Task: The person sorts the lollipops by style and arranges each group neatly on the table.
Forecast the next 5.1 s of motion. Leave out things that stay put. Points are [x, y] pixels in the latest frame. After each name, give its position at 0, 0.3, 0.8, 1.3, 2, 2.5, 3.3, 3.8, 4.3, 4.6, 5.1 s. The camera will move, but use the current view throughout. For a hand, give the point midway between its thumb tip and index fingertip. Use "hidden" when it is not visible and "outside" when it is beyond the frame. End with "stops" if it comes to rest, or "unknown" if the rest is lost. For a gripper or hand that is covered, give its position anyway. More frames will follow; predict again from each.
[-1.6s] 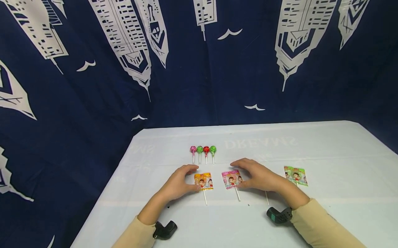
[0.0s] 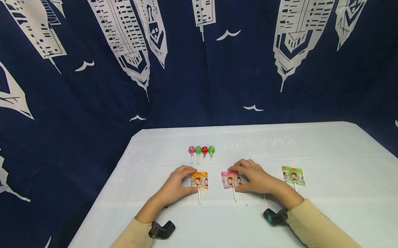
flat lollipop in orange wrapper: [199, 182] [193, 178] [186, 177] stops
flat lollipop in pink wrapper: [231, 180] [232, 181] [232, 181] [232, 181] [232, 181] [232, 179] [210, 177] [204, 177] stops
left hand: [202, 180] [196, 177] [189, 175] stops
right hand: [236, 180] [236, 180] [236, 180] [236, 180] [237, 181] [237, 178] [215, 175] [208, 176] stops

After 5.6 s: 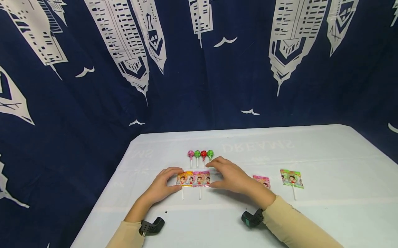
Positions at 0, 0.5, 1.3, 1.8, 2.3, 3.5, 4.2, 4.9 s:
flat lollipop in pink wrapper: [262, 182] [262, 182] [262, 182] [261, 184] [260, 184] [236, 176] [219, 179] [216, 179]
right hand: [213, 176] [245, 171] [266, 184] [265, 185] [264, 185] [240, 175] [224, 178] [221, 179]

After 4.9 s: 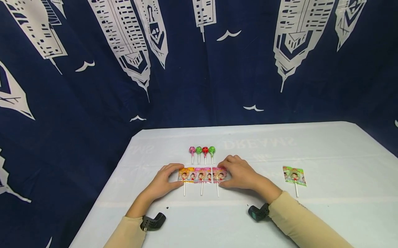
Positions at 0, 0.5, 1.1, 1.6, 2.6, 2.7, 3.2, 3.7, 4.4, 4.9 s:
right hand: [223, 176] [222, 177] [222, 177] [224, 176] [267, 165] [272, 166] [291, 171] [296, 175] stops

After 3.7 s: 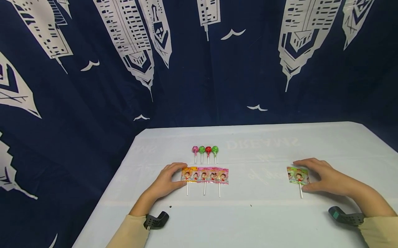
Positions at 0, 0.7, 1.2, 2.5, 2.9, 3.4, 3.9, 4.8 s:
flat lollipop in green wrapper: [298, 176] [298, 176] [298, 176] [287, 169] [276, 168] [257, 174] [242, 176] [239, 178]
right hand: [301, 176] [299, 177] [300, 177] [289, 170] [277, 169] [259, 173] [245, 176] [240, 178]

